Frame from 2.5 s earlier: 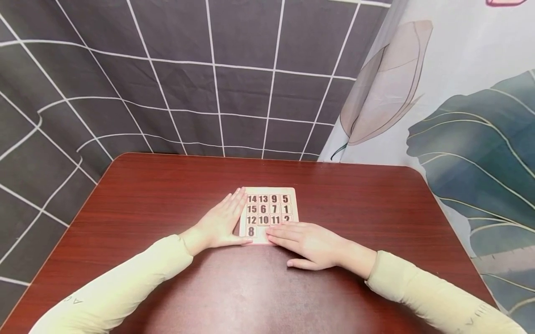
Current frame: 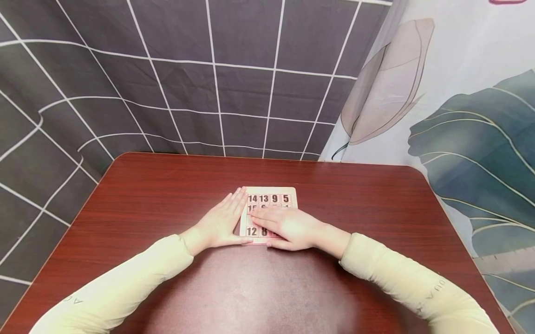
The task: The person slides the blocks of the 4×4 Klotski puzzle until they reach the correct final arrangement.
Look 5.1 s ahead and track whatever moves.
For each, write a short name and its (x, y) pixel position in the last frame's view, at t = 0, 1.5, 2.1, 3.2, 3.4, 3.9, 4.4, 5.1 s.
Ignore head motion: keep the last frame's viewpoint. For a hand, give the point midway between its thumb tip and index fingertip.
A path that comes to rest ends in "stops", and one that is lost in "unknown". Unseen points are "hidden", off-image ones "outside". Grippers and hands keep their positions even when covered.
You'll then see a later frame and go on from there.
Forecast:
wooden number 14 tile: (252, 199) (252, 200) (253, 209) stops
wooden number 13 tile: (263, 199) (263, 199) (263, 199) (253, 199) stops
right hand: (262, 233) (261, 213) (262, 226) (259, 214) (260, 214) (284, 211) (273, 213) (292, 210)

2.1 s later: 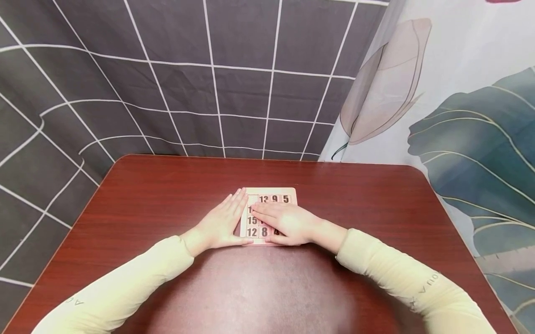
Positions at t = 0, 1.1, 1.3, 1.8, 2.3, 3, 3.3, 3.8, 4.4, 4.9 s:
wooden number 13 tile: (263, 199) (253, 200) stops
wooden number 9 tile: (275, 199) hidden hidden (274, 199) (265, 199) stops
wooden number 5 tile: (286, 199) hidden hidden hidden hidden (285, 199) (285, 199) (275, 199) stops
right hand: (261, 227) (259, 215) (260, 215) (283, 211) (273, 213) (292, 211) (294, 211) (283, 212) (293, 222) (293, 220)

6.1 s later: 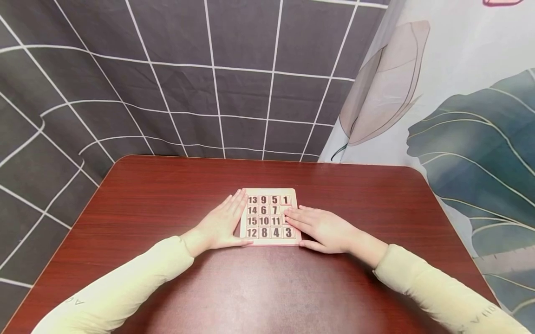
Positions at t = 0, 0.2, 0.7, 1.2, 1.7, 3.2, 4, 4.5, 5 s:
wooden number 3 tile: (288, 233) (288, 233) (289, 233) (288, 224) (287, 221) stops
wooden number 8 tile: (264, 233) (264, 233) (264, 233) (264, 233) (264, 233) (265, 233) (275, 233) hidden hidden
wooden number 12 tile: (252, 233) (252, 233) (252, 233) (252, 233) (252, 233) (252, 233) (252, 233) (253, 233) (264, 233)
right hand: (295, 232) (293, 225) (295, 236) (296, 241) (293, 237) (274, 249) (280, 249) (265, 250) (278, 250)

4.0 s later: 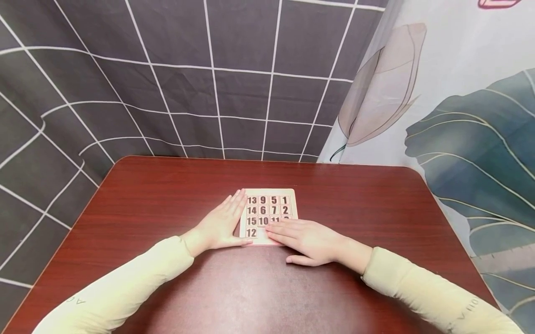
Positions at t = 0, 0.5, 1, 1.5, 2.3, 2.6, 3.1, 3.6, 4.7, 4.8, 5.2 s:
wooden number 12 tile: (251, 233) (252, 233) (264, 233) stops
wooden number 15 tile: (252, 222) (252, 222) (252, 222) (251, 221) (251, 232) stops
wooden number 14 tile: (252, 211) (252, 211) (252, 211) (252, 211) (252, 211) (252, 211) (252, 219) stops
right hand: (279, 248) (265, 249) (277, 250) (263, 238) (263, 247) (262, 230) (261, 233) (262, 228) (265, 219) (268, 216) (268, 215)

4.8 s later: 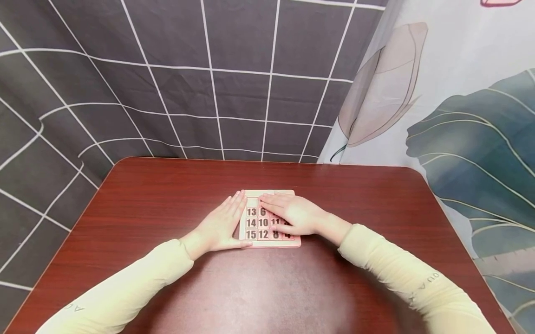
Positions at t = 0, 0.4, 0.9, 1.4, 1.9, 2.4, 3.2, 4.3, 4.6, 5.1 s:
wooden number 9 tile: (262, 201) (262, 202) (252, 201) stops

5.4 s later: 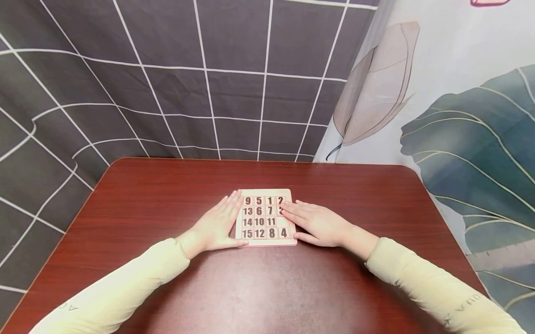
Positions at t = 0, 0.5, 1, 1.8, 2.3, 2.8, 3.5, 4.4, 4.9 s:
wooden number 4 tile: (283, 233) (284, 233) (283, 226) (282, 220) stops
wooden number 8 tile: (272, 233) (272, 233) (272, 233) (272, 233) (281, 233) (284, 233) hidden hidden hidden
right hand: (290, 226) (294, 239) (295, 240) (287, 246) (293, 248) (295, 248) (277, 249) (265, 249) (270, 248)

